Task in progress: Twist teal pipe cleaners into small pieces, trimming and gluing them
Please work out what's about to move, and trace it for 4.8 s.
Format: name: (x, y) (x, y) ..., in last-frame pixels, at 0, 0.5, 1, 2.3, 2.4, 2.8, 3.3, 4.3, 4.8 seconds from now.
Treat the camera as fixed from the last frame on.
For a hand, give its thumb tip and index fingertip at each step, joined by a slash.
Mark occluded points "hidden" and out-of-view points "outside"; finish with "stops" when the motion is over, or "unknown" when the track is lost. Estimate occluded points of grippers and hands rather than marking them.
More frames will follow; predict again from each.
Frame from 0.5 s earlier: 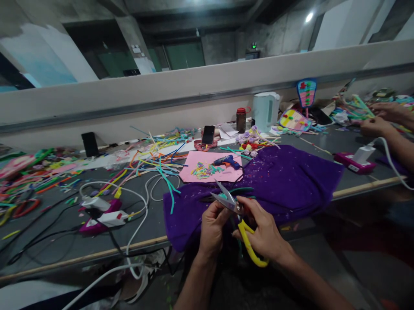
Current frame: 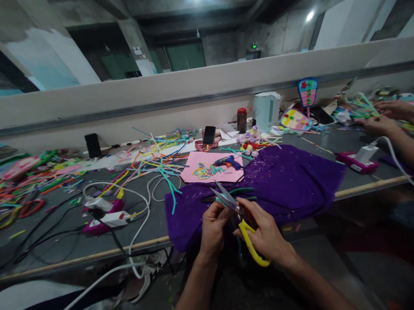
yellow-handled scissors: (242, 220) (242, 220) (254, 218) (242, 222) (243, 222) (242, 222) (242, 222) (243, 204) (237, 207)
teal pipe cleaner with twisted head: (225, 202) (224, 204) (230, 221) stops
left hand: (231, 209)/(232, 205) (230, 208)/(231, 206) (221, 204)/(225, 205) (226, 209)/(228, 209) (225, 209)/(227, 210) (224, 208)/(226, 210) (223, 208)/(225, 211) (224, 207)/(228, 206) (225, 207)/(225, 202)
right hand: (238, 231)/(238, 201) (239, 229)/(237, 201) (247, 228)/(246, 201) (240, 232)/(240, 203) (240, 232)/(240, 204) (240, 232)/(238, 205) (242, 231)/(239, 205) (228, 218)/(232, 197) (225, 221)/(229, 199)

